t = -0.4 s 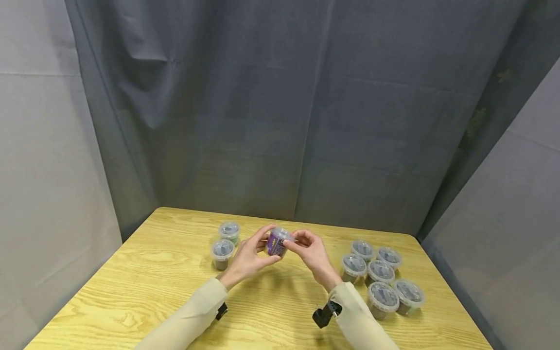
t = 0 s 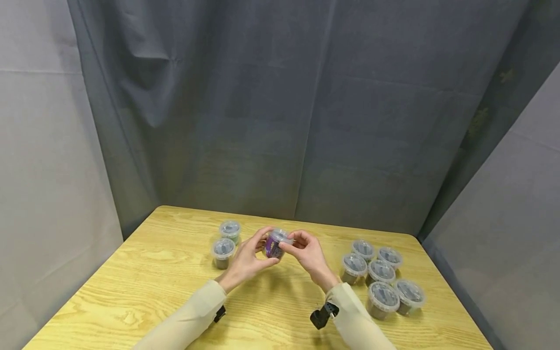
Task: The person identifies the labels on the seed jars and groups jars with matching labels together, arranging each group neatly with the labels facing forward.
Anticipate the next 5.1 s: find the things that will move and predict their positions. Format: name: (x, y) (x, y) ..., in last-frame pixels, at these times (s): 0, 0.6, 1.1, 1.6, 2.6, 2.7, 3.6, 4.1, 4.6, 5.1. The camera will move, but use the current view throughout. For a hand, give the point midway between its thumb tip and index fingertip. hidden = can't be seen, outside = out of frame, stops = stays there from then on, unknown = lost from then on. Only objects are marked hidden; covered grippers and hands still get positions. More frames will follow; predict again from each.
seed jar with purple label: (276, 244) (278, 246) (275, 245) (275, 245) (280, 246) (279, 246) (278, 248) (274, 253) (256, 258) (238, 270)
left hand: (285, 241) (285, 242) (285, 241) (287, 241) (288, 242) (288, 242) (289, 245) (282, 249) (263, 257) (242, 262)
right hand: (292, 240) (293, 241) (292, 242) (294, 243) (298, 240) (297, 239) (292, 239) (286, 246) (268, 253) (252, 265)

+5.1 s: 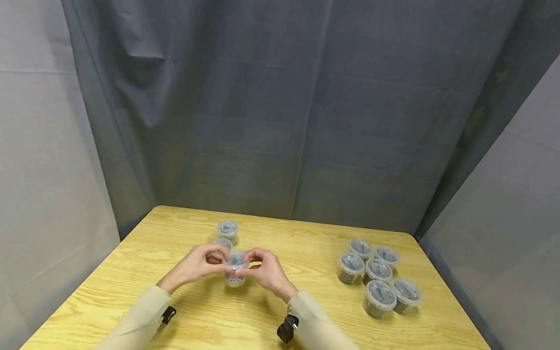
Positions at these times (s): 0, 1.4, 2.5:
seed jar with purple label: (235, 269) (213, 275) (212, 276)
left hand: (239, 262) (215, 273) (246, 245)
right hand: (250, 265) (226, 276) (274, 253)

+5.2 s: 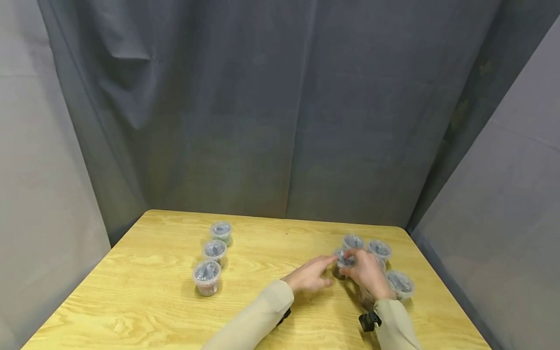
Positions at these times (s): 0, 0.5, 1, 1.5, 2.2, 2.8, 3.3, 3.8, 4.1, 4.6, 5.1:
seed jar with orange label: (345, 263) (332, 258) (311, 253) (298, 251) (291, 248) (289, 246) (289, 246) (287, 246) (287, 243) stops
left hand: (342, 265) (333, 258) (313, 249) (302, 245) (295, 248) (292, 245) stops
right hand: (348, 260) (338, 256) (322, 255) (314, 249) (309, 246) (307, 244) (307, 245) (305, 244) (306, 242) stops

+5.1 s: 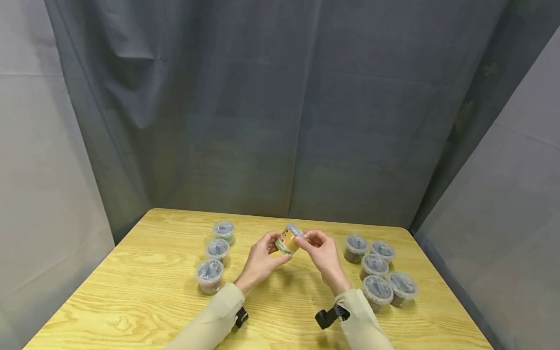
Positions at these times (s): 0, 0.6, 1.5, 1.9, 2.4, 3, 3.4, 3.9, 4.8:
seed jar with orange label: (289, 240) (285, 238) (271, 243) (259, 247) (252, 254) (249, 255) stops
left hand: (295, 242) (292, 240) (276, 228) (265, 237) (254, 246) (250, 248) (249, 247) (247, 246) (279, 241)
right hand: (307, 237) (304, 233) (288, 238) (275, 247) (266, 255) (264, 256) (264, 256) (263, 255) (306, 245)

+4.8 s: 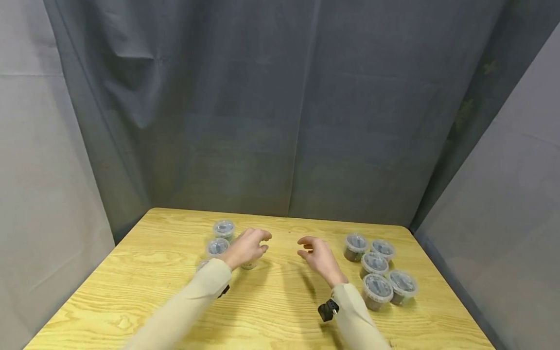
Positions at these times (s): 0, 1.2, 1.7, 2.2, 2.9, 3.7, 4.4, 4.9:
seed jar with purple label: (376, 292) (376, 292) (377, 291) (370, 292) (349, 278) (330, 255) (320, 244) (315, 241)
left hand: (279, 240) (351, 276) (374, 287) (370, 292) (350, 277) (333, 249) (321, 243) (320, 242)
right hand: (305, 244) (380, 263) (386, 276) (379, 276) (359, 264) (342, 251) (336, 242) (330, 236)

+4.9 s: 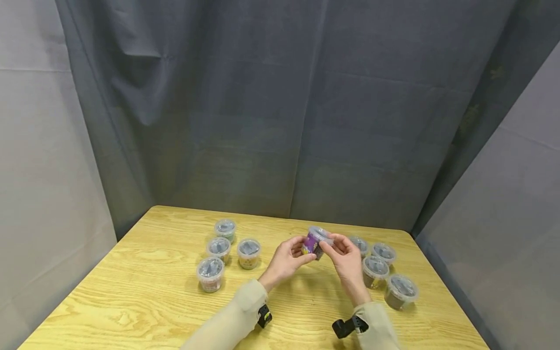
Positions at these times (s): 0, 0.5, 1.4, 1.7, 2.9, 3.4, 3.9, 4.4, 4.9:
seed jar with purple label: (316, 242) (310, 243) (309, 244) (306, 244) (303, 242) (302, 242) (294, 249) (282, 259) (265, 267)
left hand: (321, 244) (319, 245) (313, 244) (311, 244) (311, 243) (309, 244) (298, 235) (288, 250) (270, 260)
right hand: (331, 238) (328, 240) (323, 238) (323, 238) (322, 236) (320, 236) (310, 244) (298, 254) (281, 264)

